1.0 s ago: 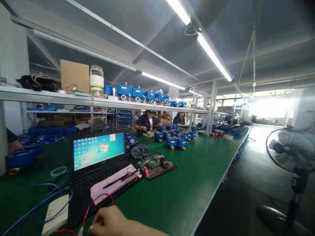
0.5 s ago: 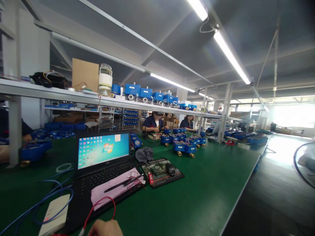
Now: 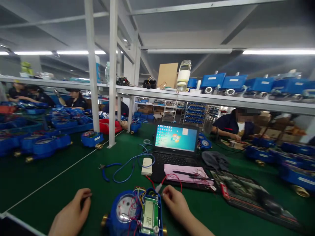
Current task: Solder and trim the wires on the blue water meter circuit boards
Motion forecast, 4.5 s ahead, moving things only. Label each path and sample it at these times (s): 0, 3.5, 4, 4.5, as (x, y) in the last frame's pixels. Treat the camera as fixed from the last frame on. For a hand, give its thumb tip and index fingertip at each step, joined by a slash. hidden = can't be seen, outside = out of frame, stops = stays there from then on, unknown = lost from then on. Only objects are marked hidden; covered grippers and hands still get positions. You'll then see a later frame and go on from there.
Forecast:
red cable with grey probe tip: (158, 188) (159, 184) (159, 185) (170, 181)
right hand: (164, 195)/(163, 196) (162, 183)/(162, 182) (160, 180)/(162, 185) (171, 176)/(174, 187)

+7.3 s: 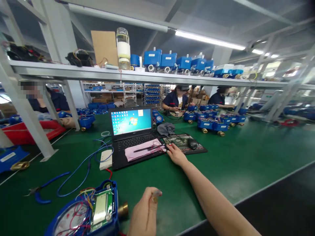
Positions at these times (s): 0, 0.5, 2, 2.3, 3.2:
red cable with grey probe tip: (152, 178) (161, 161) (158, 165) stops
small red glue tube: (173, 150) (175, 150) (166, 160) stops
right hand: (165, 150)/(166, 147) (174, 150)/(176, 149) (164, 162)/(168, 166) stops

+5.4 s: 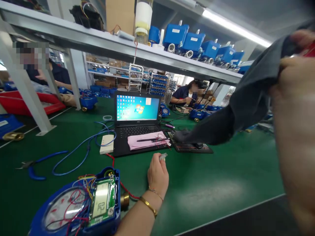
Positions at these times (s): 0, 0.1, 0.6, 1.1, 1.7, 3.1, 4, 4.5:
red cable with grey probe tip: (163, 157) (164, 157) (165, 159) (165, 159) (168, 159) (169, 161) (159, 155) (144, 173)
small red glue tube: (310, 52) (256, 98) (183, 151) (177, 153) (175, 153) (201, 124) (184, 145) (175, 156)
dark grey cloth: (241, 105) (226, 140) (192, 165) (197, 160) (197, 162) (189, 133) (169, 128) (169, 128)
left hand: (161, 160)/(162, 158) (161, 160)/(163, 158) (163, 160)/(166, 159) (164, 160)/(166, 160) (164, 162)/(167, 163) (165, 165)/(168, 165) (160, 156)/(154, 148) (143, 204)/(132, 178)
right hand: (262, 74)/(269, 57) (231, 105)/(233, 94) (172, 153)/(175, 151) (169, 153)/(169, 156) (169, 149)/(173, 157) (195, 126)/(197, 124) (164, 154)/(157, 157) (148, 175)/(142, 170)

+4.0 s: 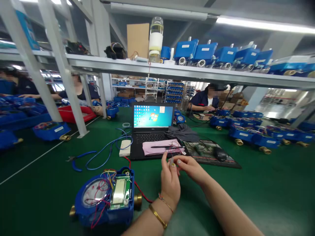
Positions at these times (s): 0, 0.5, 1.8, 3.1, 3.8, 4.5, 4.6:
red cable with grey probe tip: (171, 161) (153, 172) (127, 168) (118, 204) stops
small red glue tube: (200, 154) (190, 165) stops
left hand: (171, 162)/(167, 154) (151, 199)/(143, 175) (109, 194)/(111, 178) (124, 232)/(117, 176) (123, 229)/(118, 177) stops
right hand: (176, 160)/(170, 163) (156, 174)/(152, 171) (121, 173)/(127, 165) (118, 206)/(116, 207) (120, 203)/(118, 206) stops

